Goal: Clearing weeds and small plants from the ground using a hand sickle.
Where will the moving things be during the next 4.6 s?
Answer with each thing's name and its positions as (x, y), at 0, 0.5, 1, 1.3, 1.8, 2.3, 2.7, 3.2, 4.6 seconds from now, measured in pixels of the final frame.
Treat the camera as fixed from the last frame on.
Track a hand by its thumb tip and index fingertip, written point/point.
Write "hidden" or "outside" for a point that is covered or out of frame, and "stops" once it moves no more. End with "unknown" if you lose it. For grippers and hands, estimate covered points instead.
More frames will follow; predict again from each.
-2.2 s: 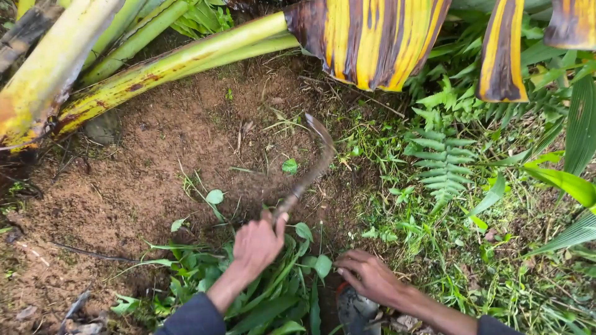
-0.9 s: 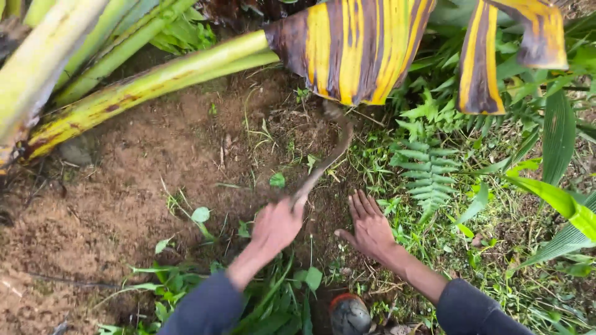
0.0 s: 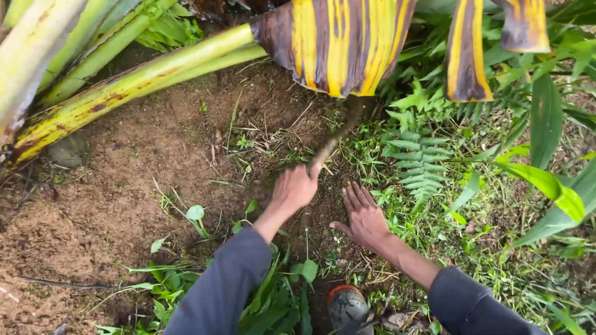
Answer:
hand sickle with wooden handle: (331, 147) (291, 170) (256, 175) (323, 141) (260, 179) (285, 164) (277, 180) (255, 208) (297, 197)
left hand: (316, 165)/(307, 173) (286, 209)/(271, 219) (250, 206)/(236, 218) (307, 159)/(297, 173) (260, 219)/(249, 233) (281, 185)/(272, 200) (273, 211)/(259, 224) (255, 241)/(247, 261) (285, 226)/(272, 231)

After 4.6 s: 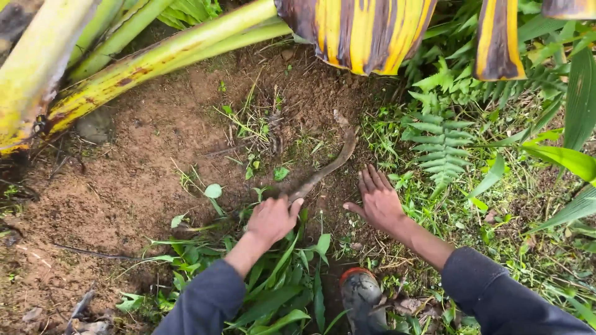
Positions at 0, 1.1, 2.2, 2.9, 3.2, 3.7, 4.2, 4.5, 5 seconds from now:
hand sickle with wooden handle: (315, 179) (283, 184) (222, 156) (214, 167) (161, 188) (149, 191) (185, 176) (210, 160) (236, 202)
bunch of cut weeds and twigs: (251, 130) (251, 130) (251, 130) (248, 162) (240, 184) (200, 289) (218, 307) (230, 292) (233, 282)
left hand: (303, 206)/(288, 211) (265, 212)/(247, 218) (196, 187)/(179, 182) (179, 201)/(186, 187) (154, 237)/(141, 226) (142, 239)/(128, 227) (176, 210)/(155, 204) (195, 192)/(184, 186) (191, 224)/(191, 227)
right hand: (340, 205)/(359, 178) (340, 206)/(359, 180) (346, 185)/(372, 187) (290, 135)/(300, 108) (239, 193)/(244, 138) (232, 280)/(209, 270) (227, 308)/(213, 251) (243, 319)/(234, 275) (271, 288)/(259, 270)

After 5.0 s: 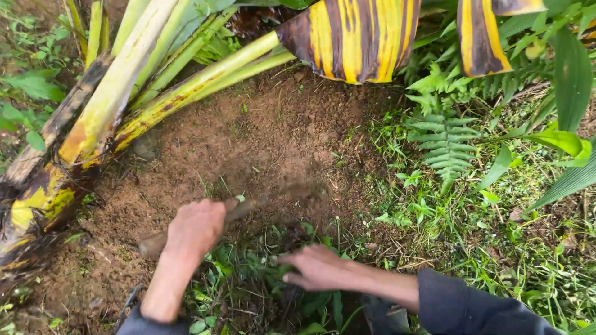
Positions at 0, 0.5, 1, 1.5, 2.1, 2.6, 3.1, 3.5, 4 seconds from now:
hand sickle with wooden handle: (253, 204) (233, 162) (278, 134) (295, 123) (265, 138) (261, 160) (273, 187) (259, 180) (268, 160)
left hand: (215, 223)/(215, 226) (230, 199)/(222, 179) (274, 162)/(269, 142) (286, 151)/(283, 136) (254, 168)/(249, 165) (248, 192)/(246, 170) (254, 219)/(257, 196) (235, 211)/(240, 192) (260, 187)/(256, 176)
right hand: (285, 280)/(275, 264) (331, 223)/(326, 208) (336, 212)/(336, 212) (333, 213)/(332, 211) (336, 185)/(348, 158) (336, 179)/(338, 150) (318, 207)/(322, 160) (322, 208)/(318, 199) (308, 241)/(307, 240)

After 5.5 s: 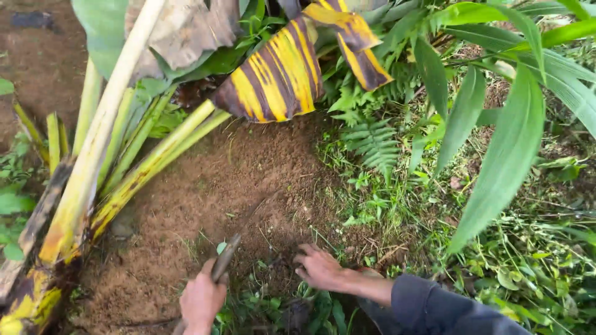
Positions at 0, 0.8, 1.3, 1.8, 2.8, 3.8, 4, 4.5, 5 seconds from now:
hand sickle with wooden handle: (234, 242) (249, 234) (246, 189) (236, 253) (247, 215) (238, 209) (246, 210) (244, 209) (317, 225)
left hand: (224, 275)/(215, 258) (243, 256)/(228, 268) (239, 209)/(233, 195) (223, 287)/(215, 284) (240, 245)/(232, 227) (230, 241)/(220, 227) (239, 237)/(230, 217) (232, 236)/(231, 223) (296, 250)/(285, 255)
right hand: (300, 272)/(295, 263) (318, 286)/(315, 275) (306, 303)/(300, 290) (311, 215)/(308, 201) (303, 277)/(296, 254) (306, 291)/(299, 285) (305, 291)/(298, 277) (312, 263)/(308, 242) (376, 217)/(375, 195)

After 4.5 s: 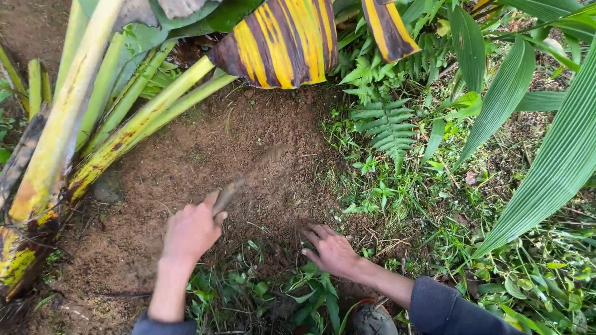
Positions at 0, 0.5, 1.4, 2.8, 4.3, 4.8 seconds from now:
hand sickle with wooden handle: (235, 186) (314, 211) (320, 173) (309, 171) (317, 169) (327, 201)
left hand: (219, 214)/(219, 200) (288, 235)/(276, 240) (317, 195)/(303, 207) (307, 191)/(300, 206) (313, 188)/(301, 198) (317, 229)/(307, 241)
right hand: (304, 251)/(302, 229) (378, 209)/(380, 186) (381, 213)/(382, 208) (376, 207)/(384, 204) (377, 213)/(380, 203) (376, 213)/(377, 194)

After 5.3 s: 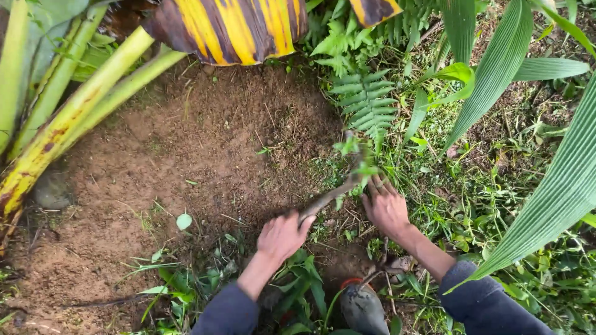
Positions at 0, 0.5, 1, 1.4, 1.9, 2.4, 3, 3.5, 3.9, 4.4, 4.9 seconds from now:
hand sickle with wooden handle: (328, 197) (319, 185) (316, 189) (295, 203) (280, 214) (283, 216) (300, 200) (294, 201) (271, 210) (259, 208) (261, 214)
left hand: (311, 221)/(298, 226) (307, 205)/(293, 213) (298, 217)/(283, 225) (272, 230)/(260, 242) (254, 241)/(242, 250) (260, 243)/(247, 254) (286, 224)/(274, 234) (282, 223)/(268, 232) (254, 240)/(240, 246) (249, 239)/(236, 251) (245, 243)/(235, 261)

